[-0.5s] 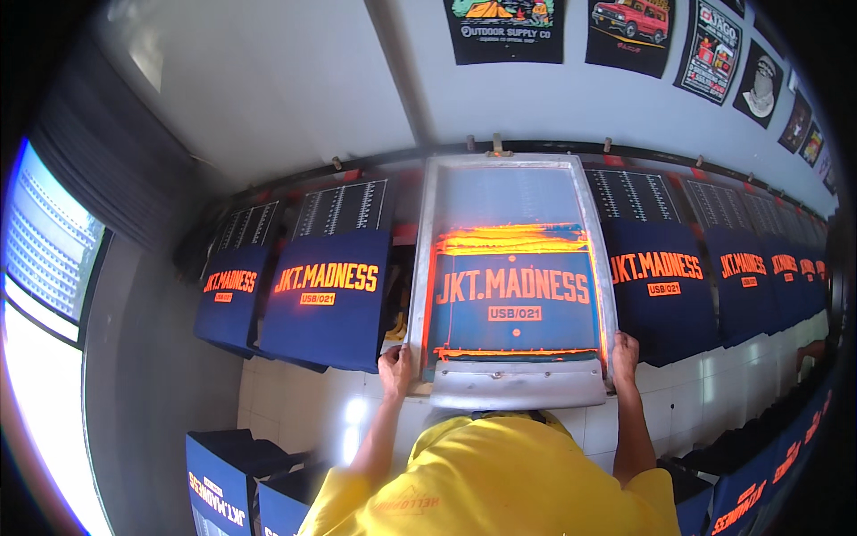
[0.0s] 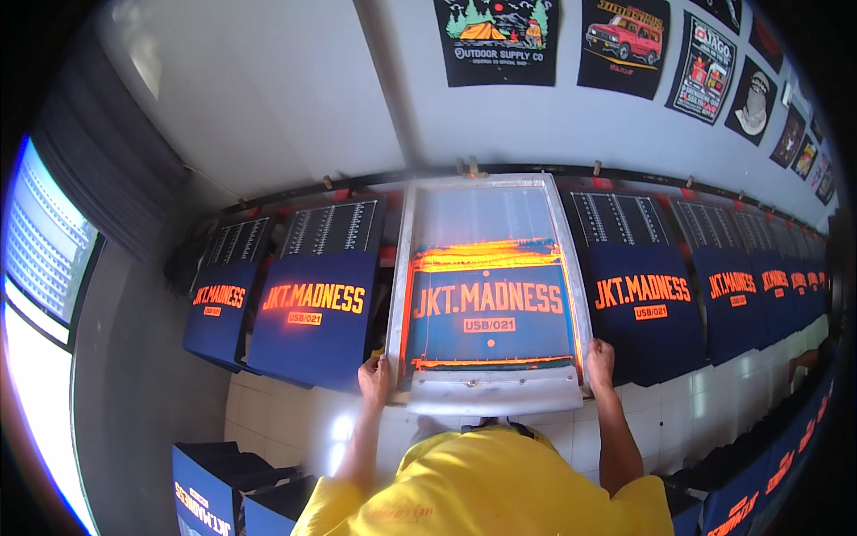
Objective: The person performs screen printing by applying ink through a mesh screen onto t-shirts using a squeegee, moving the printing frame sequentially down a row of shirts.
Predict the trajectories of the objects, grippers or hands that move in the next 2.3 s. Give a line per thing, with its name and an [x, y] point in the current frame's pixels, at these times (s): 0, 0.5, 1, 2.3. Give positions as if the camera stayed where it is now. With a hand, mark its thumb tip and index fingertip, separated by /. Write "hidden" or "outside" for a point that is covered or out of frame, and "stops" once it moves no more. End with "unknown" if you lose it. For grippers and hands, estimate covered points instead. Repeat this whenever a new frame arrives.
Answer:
squeegee with gray metal handle: [494, 393] [494, 393] [494, 393] [496, 366]
left hand: [383, 356]/[382, 362] [385, 356]/[384, 360] [389, 357]/[387, 360] [485, 407]/[496, 421]
right hand: [593, 339]/[588, 348] [593, 340]/[588, 344] [593, 339]/[591, 340] [525, 371]/[527, 356]

